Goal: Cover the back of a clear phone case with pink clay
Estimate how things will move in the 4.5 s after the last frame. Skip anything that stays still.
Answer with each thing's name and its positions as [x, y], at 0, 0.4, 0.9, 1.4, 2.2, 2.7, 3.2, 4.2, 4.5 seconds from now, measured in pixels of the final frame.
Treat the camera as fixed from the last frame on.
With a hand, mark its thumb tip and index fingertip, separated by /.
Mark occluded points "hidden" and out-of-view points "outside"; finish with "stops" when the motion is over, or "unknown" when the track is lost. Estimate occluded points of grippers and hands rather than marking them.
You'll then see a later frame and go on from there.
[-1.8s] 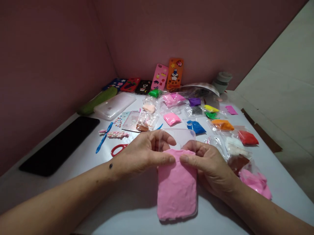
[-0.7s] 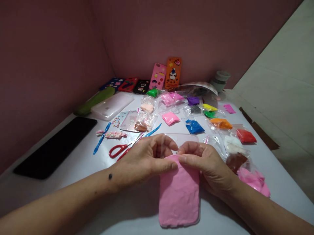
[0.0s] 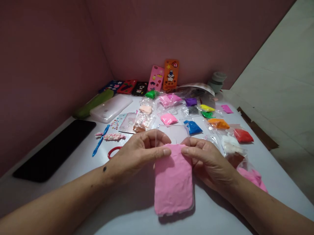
clear phone case with pink clay: [173, 173] [168, 177] [169, 180] [167, 179] [167, 181] [165, 181] [166, 179] [167, 176] [165, 178]
left hand: [174, 152]/[170, 147] [176, 156]/[169, 159] [176, 157]/[167, 160] [175, 157]/[166, 159] [175, 157]/[167, 159] [173, 157]/[167, 159] [172, 156]/[165, 157] [176, 156]/[170, 160] [175, 157]/[168, 161]
right hand: [180, 149]/[182, 151] [171, 161]/[176, 160] [175, 156]/[179, 164] [183, 155]/[176, 156] [179, 153]/[180, 160] [177, 159]/[181, 162] [181, 146]/[182, 160] [179, 150]/[182, 161] [177, 160]/[179, 160]

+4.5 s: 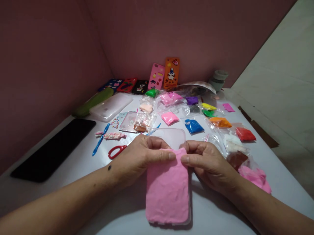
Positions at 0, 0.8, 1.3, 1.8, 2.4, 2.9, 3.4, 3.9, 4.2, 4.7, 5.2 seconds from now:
clear phone case with pink clay: [168, 178] [172, 183] [175, 180] [176, 180] [176, 177] [175, 180] [176, 180] [175, 180] [173, 177] [175, 177] [176, 180]
left hand: [178, 156]/[171, 161] [183, 166]/[172, 165] [181, 165]/[174, 163] [174, 157]/[171, 162] [171, 153]/[168, 157] [177, 161]/[170, 160] [179, 162]/[171, 162] [177, 159]/[170, 160] stops
right hand: [180, 159]/[182, 159] [178, 152]/[182, 158] [179, 152]/[183, 157] [174, 162]/[179, 159] [177, 155]/[181, 155] [178, 156]/[183, 158] [180, 154]/[182, 158] [182, 147]/[182, 155] [182, 152]/[184, 155] [180, 152]/[184, 157] [181, 146]/[184, 157]

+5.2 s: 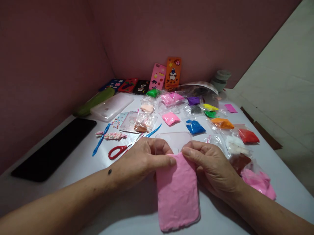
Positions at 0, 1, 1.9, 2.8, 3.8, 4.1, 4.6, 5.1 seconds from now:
clear phone case with pink clay: [177, 183] [175, 179] [175, 182] [174, 182] [177, 181] [177, 180] [177, 175] [178, 175]
left hand: [179, 162]/[170, 164] [176, 156]/[170, 160] [178, 159]/[173, 158] [170, 154]/[168, 158] [166, 153]/[165, 156] [170, 154]/[167, 156] [173, 157]/[167, 159] [176, 161]/[169, 161]
right hand: [183, 148]/[186, 159] [189, 139]/[183, 150] [178, 153]/[180, 159] [178, 154]/[181, 161] [180, 152]/[185, 159] [181, 152]/[185, 157] [182, 151]/[184, 155] [178, 164]/[177, 158]

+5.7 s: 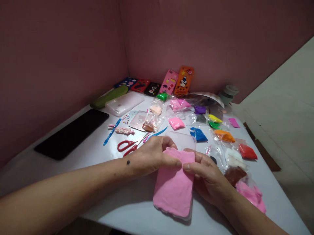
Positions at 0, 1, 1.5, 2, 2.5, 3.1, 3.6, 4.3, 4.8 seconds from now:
clear phone case with pink clay: [176, 176] [175, 175] [177, 173] [178, 174] [179, 175] [180, 176] [179, 175] [181, 175] [182, 174]
left hand: [182, 165]/[176, 155] [178, 156]/[176, 141] [171, 155]/[176, 140] [174, 159]/[176, 142] [173, 154]/[175, 140] [174, 150]/[176, 139] [170, 152]/[173, 138] [174, 147]/[176, 138] [177, 152]/[175, 145]
right hand: [181, 168]/[181, 163] [182, 166]/[182, 161] [184, 165]/[187, 161] [181, 158]/[182, 158] [183, 158]/[185, 159] [185, 158]/[187, 160] [183, 158]/[187, 161] [187, 157]/[191, 158] [189, 157]/[195, 159]

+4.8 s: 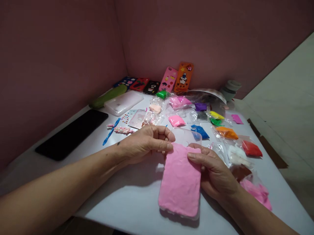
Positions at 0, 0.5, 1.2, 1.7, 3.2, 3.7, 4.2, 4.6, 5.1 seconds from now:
clear phone case with pink clay: [182, 173] [183, 172] [182, 172] [182, 172] [188, 172] [188, 172] [189, 172] [188, 170] [188, 168]
left hand: [176, 150]/[173, 143] [176, 147]/[174, 144] [177, 146]/[175, 143] [176, 146]/[177, 142] [178, 161]/[177, 153] [179, 149]/[175, 157] [180, 151]/[175, 158] [180, 150]/[174, 157] [182, 157]/[177, 154]
right hand: [189, 155]/[195, 157] [188, 153]/[191, 153] [189, 153]/[194, 155] [189, 154]/[194, 154] [185, 159]/[176, 150] [186, 158]/[174, 154] [186, 157]/[175, 154] [186, 156]/[174, 153] [186, 155]/[182, 148]

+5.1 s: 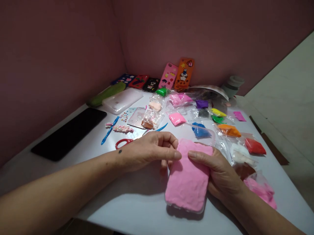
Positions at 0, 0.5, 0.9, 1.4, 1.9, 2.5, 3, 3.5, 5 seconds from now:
clear phone case with pink clay: [190, 168] [189, 171] [187, 172] [188, 174] [192, 169] [193, 161] [194, 157] [196, 147] [197, 150]
left hand: [184, 156]/[178, 153] [180, 153]/[175, 158] [178, 149]/[171, 161] [179, 141]/[172, 160] [180, 163]/[178, 160] [179, 152]/[177, 155] [183, 162]/[179, 162] [183, 164]/[182, 166] [185, 161]/[183, 168]
right hand: [188, 154]/[184, 147] [185, 157]/[182, 152] [184, 160]/[182, 155] [184, 160]/[180, 153] [190, 153]/[179, 146] [188, 161]/[179, 148] [190, 158]/[176, 150] [193, 152]/[185, 146] [190, 162]/[182, 161]

